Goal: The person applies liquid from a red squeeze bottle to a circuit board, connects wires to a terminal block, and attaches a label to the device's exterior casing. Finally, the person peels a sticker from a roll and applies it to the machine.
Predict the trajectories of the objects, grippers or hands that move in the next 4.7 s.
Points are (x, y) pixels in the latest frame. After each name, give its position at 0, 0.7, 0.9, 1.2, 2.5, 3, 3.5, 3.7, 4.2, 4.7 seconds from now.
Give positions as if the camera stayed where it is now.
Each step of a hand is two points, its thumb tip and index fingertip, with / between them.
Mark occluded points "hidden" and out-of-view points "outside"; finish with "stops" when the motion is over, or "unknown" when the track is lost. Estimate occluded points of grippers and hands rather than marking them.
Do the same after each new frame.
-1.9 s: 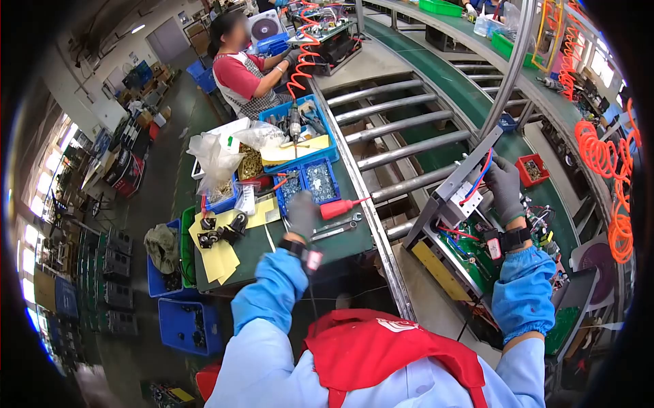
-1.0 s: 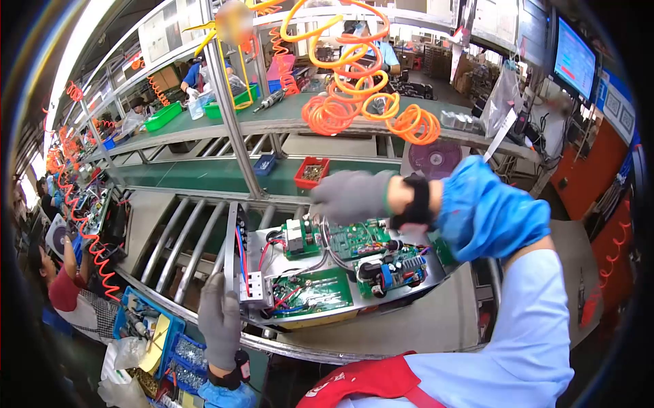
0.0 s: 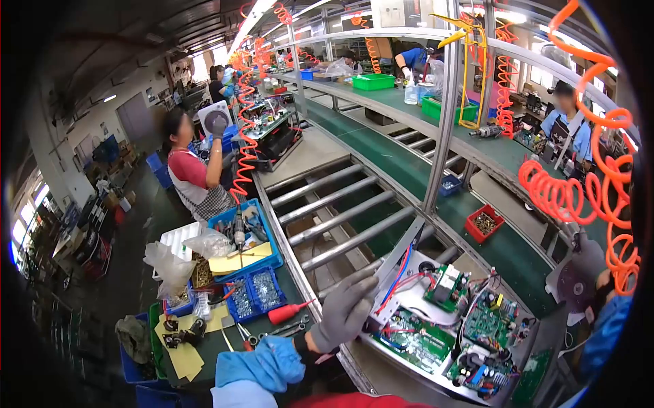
open metal device chassis with circuit boards: (455, 326) (468, 361) (468, 361) (456, 328) (445, 327) (442, 326) (438, 328) (438, 327) (448, 330) (448, 330)
silver pneumatic screwdriver: (578, 243) (466, 361) (481, 285) (486, 272) (475, 272) (480, 275) (472, 278) (473, 279) (560, 227) hidden
left hand: (364, 301)/(373, 280) (435, 312)/(446, 280) (433, 274)/(434, 223) (415, 272)/(393, 250) (412, 260)/(397, 247) (404, 265)/(393, 246) (400, 267)/(395, 245) (403, 270)/(395, 247) (336, 299)/(341, 298) (285, 337)/(278, 327)
right hand: (577, 251)/(578, 235) (459, 335)/(458, 292) (471, 302)/(473, 245) (478, 293)/(478, 244) (470, 295)/(464, 250) (470, 297)/(466, 255) (468, 300)/(461, 256) (470, 299)/(462, 258) (567, 249)/(564, 224) (551, 214)/(551, 201)

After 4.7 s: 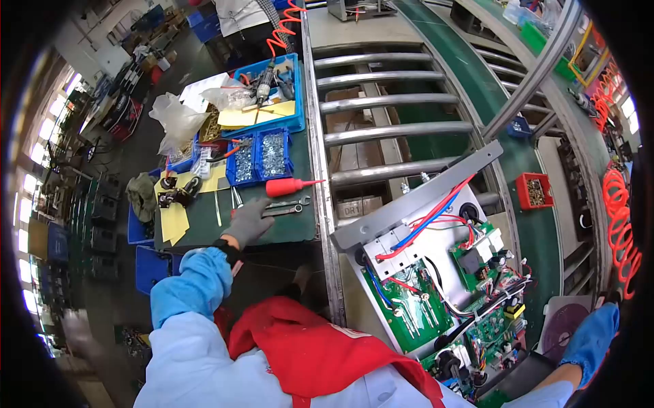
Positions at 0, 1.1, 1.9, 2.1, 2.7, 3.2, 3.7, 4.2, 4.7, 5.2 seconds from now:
red squeeze bottle: (285, 187) (321, 301) (483, 287) (483, 282) (478, 293) (468, 303) (440, 340) (272, 182) (285, 189) (285, 189)
left hand: (271, 221)/(269, 205) (299, 338)/(346, 294) (491, 280)/(500, 284) (490, 274)/(499, 279) (486, 290)/(493, 284) (472, 303)/(482, 294) (433, 352)/(447, 332) (269, 200)/(264, 185) (337, 242)/(340, 214) (471, 255)/(444, 207)
right hand: (601, 249)/(607, 235) (595, 320)/(582, 273) (499, 272)/(478, 281) (501, 267)/(480, 278) (490, 282)/(479, 288) (479, 296)/(469, 299) (453, 348)/(454, 342) (569, 268)/(535, 269) (505, 151)/(500, 161) (496, 180)/(482, 172)

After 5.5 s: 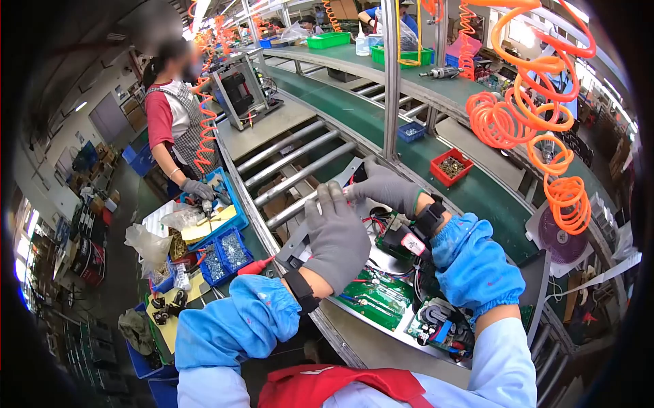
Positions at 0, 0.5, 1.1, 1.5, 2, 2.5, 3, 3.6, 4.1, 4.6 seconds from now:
open metal device chassis with circuit boards: (399, 273) (394, 273) (395, 268) (392, 270) (401, 277) (419, 282) (435, 296) (459, 333) stops
left hand: (358, 227)/(336, 199) (353, 224)/(342, 200) (355, 224)/(341, 203) (352, 225)/(340, 201) (341, 243)/(331, 222) (349, 177)/(365, 174) (338, 216)/(341, 229) (326, 339)/(327, 334) (212, 332)/(214, 333) (184, 311)/(183, 303)
right hand: (348, 193)/(364, 175) (343, 192)/(362, 176) (353, 179)/(362, 171) (356, 180)/(362, 171) (360, 173)/(368, 166) (545, 333)/(558, 307) (566, 285)/(565, 286) (544, 317)/(546, 310) (260, 358)/(266, 355) (205, 313)/(209, 310)

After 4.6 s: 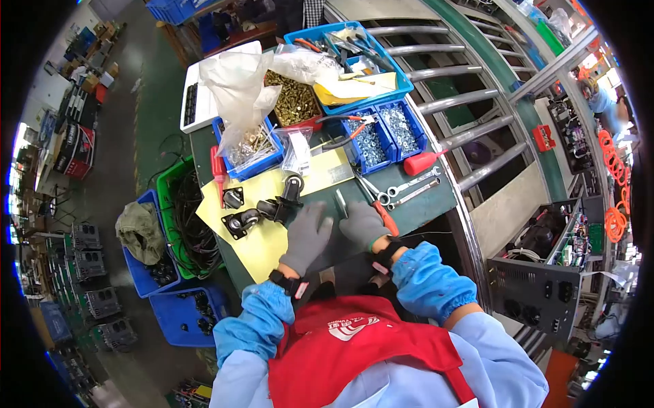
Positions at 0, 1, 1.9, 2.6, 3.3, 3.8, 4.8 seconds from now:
metal tweezers: (341, 202) (349, 190) (394, 170) (407, 228) (410, 262) (462, 329) (540, 345)
small translucent label: (338, 171) (338, 171) (399, 146) (415, 208) (418, 236) (486, 308) (538, 333)
yellow label backing sheet: (325, 171) (327, 170) (326, 170) (324, 193) (330, 226) (344, 238) (344, 238)
left hand: (329, 220)/(323, 205) (336, 205)/(325, 185) (335, 206)/(322, 184) (352, 205)/(347, 202) (383, 240)/(386, 237) (485, 310)/(479, 309) (538, 329)/(534, 324)
right hand: (349, 218)/(352, 213) (352, 208)/(348, 206) (396, 182)/(387, 179) (411, 243)/(402, 238) (414, 277)/(406, 268) (460, 342)/(459, 332) (536, 341)/(534, 343)

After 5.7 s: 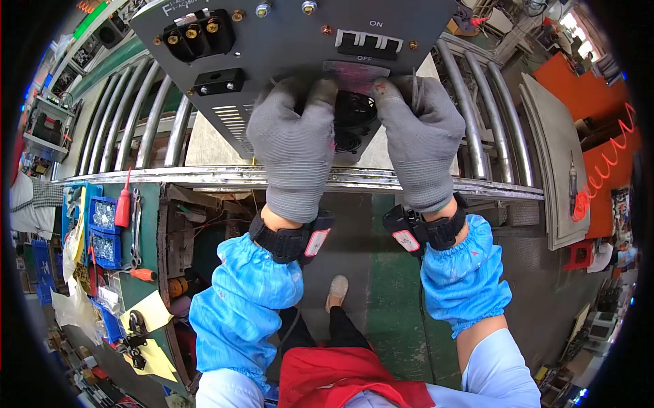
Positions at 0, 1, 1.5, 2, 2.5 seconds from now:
metal tweezers: (415, 87) (443, 193) (496, 209) (553, 152) hidden
left hand: (330, 83)/(319, 82) (401, 108)/(421, 121) outside outside outside
right hand: (381, 88)/(386, 93) (435, 201)/(435, 201) (496, 225)/(490, 221) (559, 158)/(550, 158) unknown

